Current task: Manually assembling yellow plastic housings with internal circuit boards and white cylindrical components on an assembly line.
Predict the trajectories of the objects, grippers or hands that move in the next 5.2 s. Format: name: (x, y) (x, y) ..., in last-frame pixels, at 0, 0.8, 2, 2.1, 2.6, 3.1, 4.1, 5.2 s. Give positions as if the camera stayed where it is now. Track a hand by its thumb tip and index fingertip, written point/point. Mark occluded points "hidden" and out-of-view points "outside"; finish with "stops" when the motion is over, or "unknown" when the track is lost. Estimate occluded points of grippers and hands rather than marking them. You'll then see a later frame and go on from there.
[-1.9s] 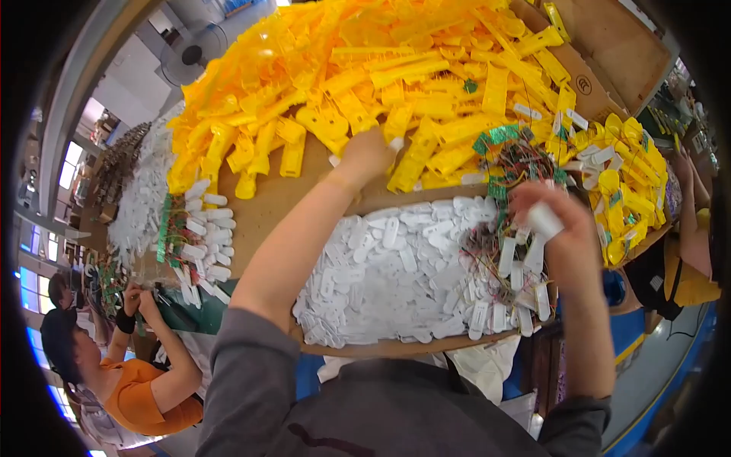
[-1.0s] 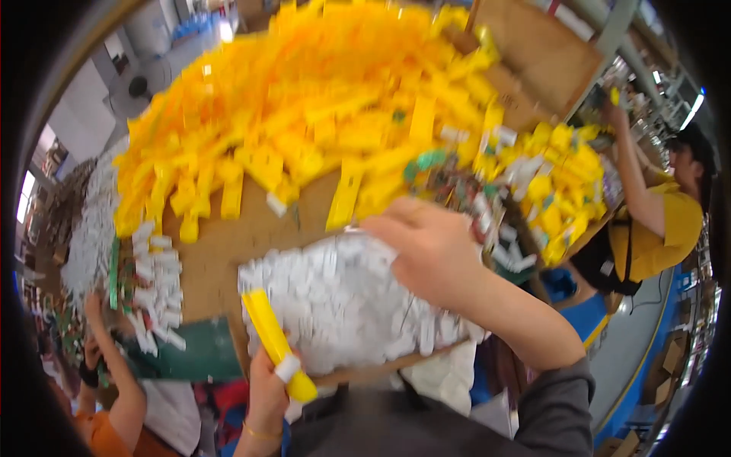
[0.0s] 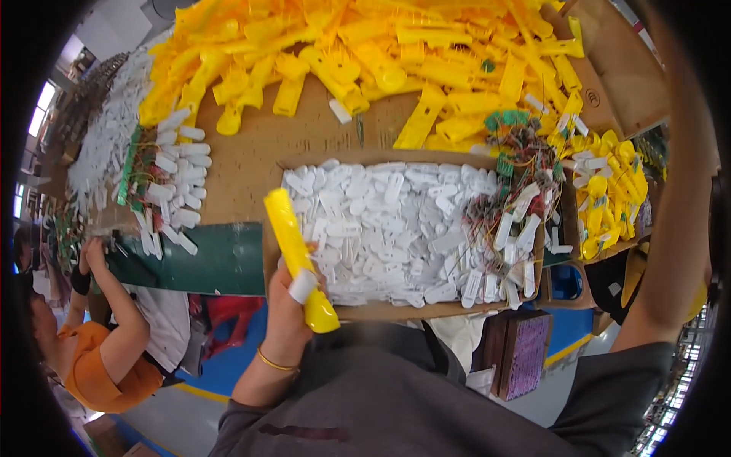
yellow plastic housing: (299, 260) (334, 273) (393, 269) (388, 268) (397, 279) (360, 278) (319, 268) (370, 246)
white oval plastic piece: hidden hidden (407, 287) (400, 294) (386, 309) (359, 308) (332, 300) (346, 277)
green circuit board with wires: hidden hidden hidden hidden hidden (465, 215) (376, 285) (363, 282)
left hand: (308, 273)/(311, 252) (337, 278)/(341, 255) (378, 272)/(391, 253) (366, 261)/(391, 251) (403, 304)/(395, 258) (389, 321)/(371, 265) (366, 304)/(337, 251) (333, 262)/(374, 251)

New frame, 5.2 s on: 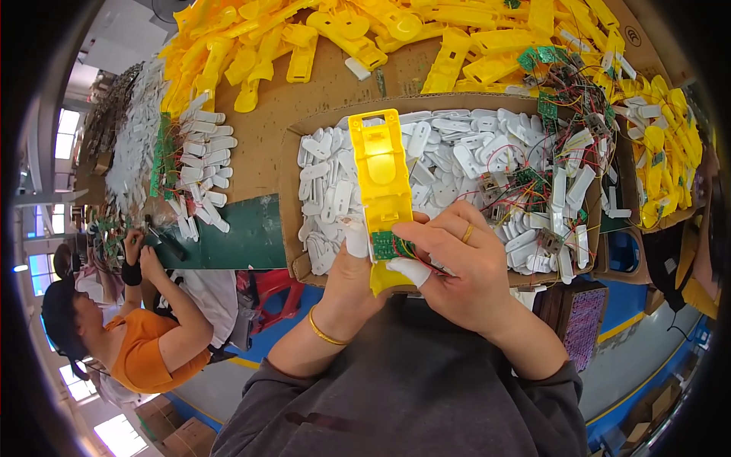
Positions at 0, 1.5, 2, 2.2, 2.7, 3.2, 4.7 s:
yellow plastic housing: (385, 200) (676, 117) (685, 96) (685, 96) hidden hidden hidden
yellow plastic housing: (447, 62) (447, 62) (447, 62) (435, 67) (326, 173) (413, 231) (339, 243)
white oval plastic piece: hidden hidden hidden hidden hidden (437, 263) (380, 292)
green circuit board with wires: (386, 244) (670, 112) hidden hidden hidden hidden hidden
left hand: (349, 220)/(405, 207) (380, 218)/(391, 182) (437, 62)/(449, 50) (432, 49)/(438, 44) (348, 218)/(332, 172) (416, 247)/(424, 213) (415, 300)/(381, 227)
right hand: (411, 255)/(406, 228) (676, 133)/(667, 119) (541, 251)/(532, 218) (503, 279)/(494, 251) (438, 226)/(436, 217) (439, 266)/(433, 261) (537, 166)/(521, 144)

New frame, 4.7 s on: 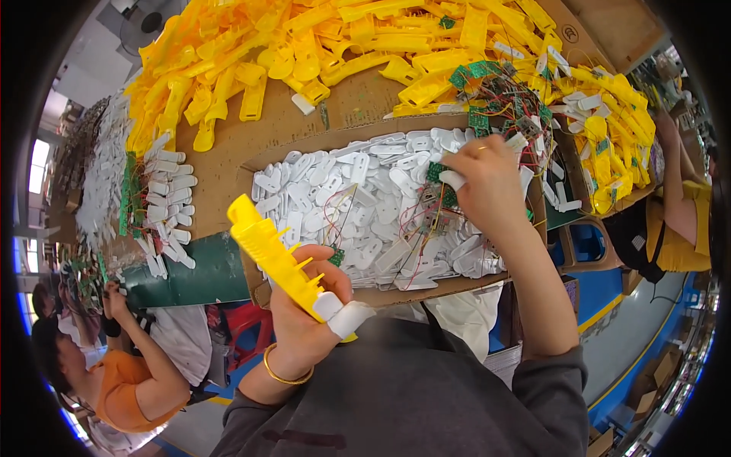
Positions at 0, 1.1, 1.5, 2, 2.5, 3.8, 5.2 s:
yellow plastic housing: (286, 266) (277, 255) (272, 245) (326, 227) (336, 231) (379, 224) (371, 222)
white oval plastic piece: (329, 307) (319, 282) (303, 270) (321, 266) (325, 263) (362, 251) (350, 260)
green circuit board with wires: (437, 173) (353, 252) (350, 263) (344, 273) (346, 279) (379, 274) (373, 271)
left hand: (363, 312)/(323, 250) (346, 274)/(309, 244) (327, 265)/(307, 237) (303, 254)/(351, 234) (317, 257)/(352, 239) (361, 258)/(368, 217) (366, 276)/(363, 227)
right hand: (469, 175)/(450, 158) (391, 266)/(359, 225) (381, 265)/(355, 235) (368, 278)/(350, 260) (375, 287)/(352, 266) (404, 283)/(393, 259) (416, 292)/(394, 254)

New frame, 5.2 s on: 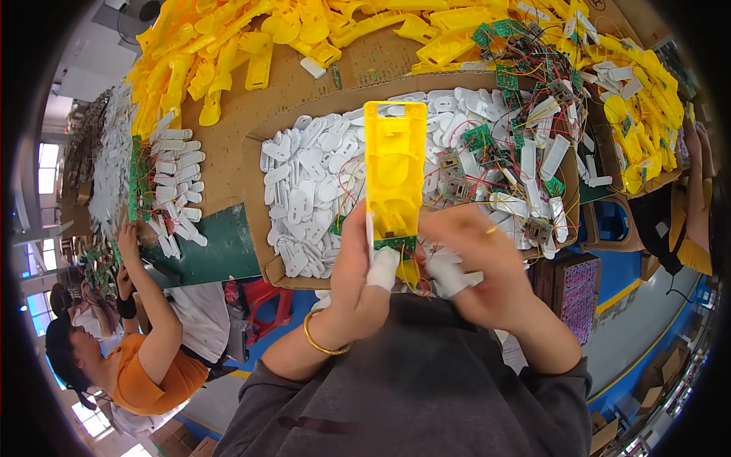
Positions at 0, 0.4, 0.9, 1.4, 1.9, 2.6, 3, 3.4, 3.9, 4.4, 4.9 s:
yellow plastic housing: (395, 189) (422, 194) (423, 202) (390, 184) (428, 194) (508, 126) (630, 77) (633, 134) stops
yellow plastic housing: hidden hidden hidden hidden hidden hidden hidden hidden (269, 33) (322, 203) (355, 249)
white oval plastic piece: (370, 232) (391, 239) (391, 248) (365, 225) (393, 245) (485, 132) hidden hidden hidden hidden hidden
white oval plastic piece: hidden hidden hidden hidden hidden hidden hidden hidden (417, 145) (362, 228) (363, 301)
green circuit board with wires: (396, 244) (404, 247) (398, 244) (391, 239) (436, 201) (485, 156) (639, 82) hidden hidden hidden hidden
left hand: (388, 251)/(385, 194) (406, 256)/(400, 209) (403, 257)/(395, 216) (386, 238)/(394, 192) (408, 257)/(404, 213) (355, 189)/(386, 161) (354, 83)/(363, 68) (309, 32)/(322, 11) (307, 58)/(289, 44) (298, 212)/(333, 187) (399, 322)/(380, 238)
right hand: (443, 269)/(421, 227) (413, 255)/(403, 228) (411, 254)/(401, 222) (400, 257)/(393, 206) (413, 257)/(403, 216) (501, 166)/(491, 136) (660, 95)/(653, 86) (566, 207)/(566, 184) (436, 162)/(434, 153) (373, 226)/(371, 221) (378, 290)/(377, 284)

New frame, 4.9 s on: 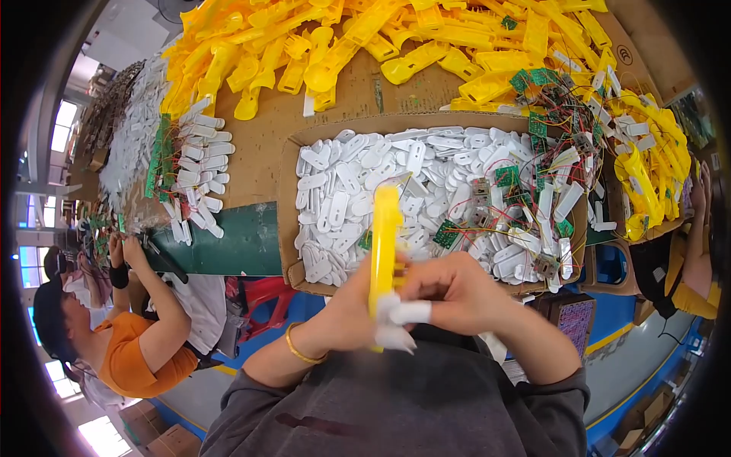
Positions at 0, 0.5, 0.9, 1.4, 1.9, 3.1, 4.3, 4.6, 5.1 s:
yellow plastic housing: (384, 263) (294, 257) (324, 239) (318, 227) (333, 225) (397, 207) (640, 184) stops
yellow plastic housing: (339, 55) (339, 55) (339, 55) (339, 55) (339, 55) (339, 55) (339, 58) (283, 95) (376, 224)
white oval plastic piece: (386, 311) (300, 268) (372, 288) (357, 266) (359, 245) (378, 240) hidden hidden hidden
green circuit board with wires: (365, 240) (374, 245) (415, 266) (398, 256) (398, 236) (400, 256) hidden hidden hidden
left hand: (416, 334)/(406, 255) (325, 274)/(321, 247) (411, 286)/(375, 238) (390, 269)/(362, 223) (390, 252)/(362, 216) (396, 259)/(407, 220) (345, 94)/(333, 75) (296, 140)/(290, 95) (341, 213)/(392, 228)
right hand: (404, 302)/(403, 296) (400, 246)/(373, 237) (421, 265)/(432, 239) (419, 258)/(402, 243) (421, 250)/(417, 226) (418, 285)/(416, 241) (461, 215)/(453, 192) (424, 175)/(426, 170) (401, 254)/(393, 245)

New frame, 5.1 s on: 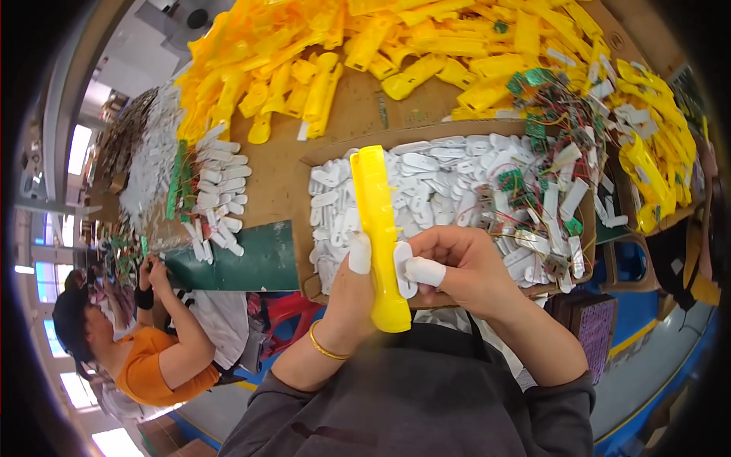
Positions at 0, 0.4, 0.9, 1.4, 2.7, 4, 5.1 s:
yellow plastic housing: (380, 238) (375, 279) (335, 258) (342, 251) (406, 222) (468, 220) hidden
white oval plastic piece: (404, 270) (385, 332) (366, 294) (371, 287) (382, 257) (427, 255) hidden
green circuit board with wires: (457, 246) (457, 246) (442, 255) (422, 272) (397, 266) (449, 270) hidden
left hand: (351, 229)/(401, 242) (412, 344)/(397, 271) (413, 294)/(384, 256) (408, 291)/(381, 243) (396, 267)/(404, 231) (445, 281)/(451, 225) (329, 88)/(343, 76)
right hand: (409, 265)/(401, 257) (445, 304)/(440, 296) (452, 254)/(448, 235) (429, 283)/(418, 252) (422, 287)/(416, 262) (454, 294)/(449, 237) (447, 209)/(430, 197)

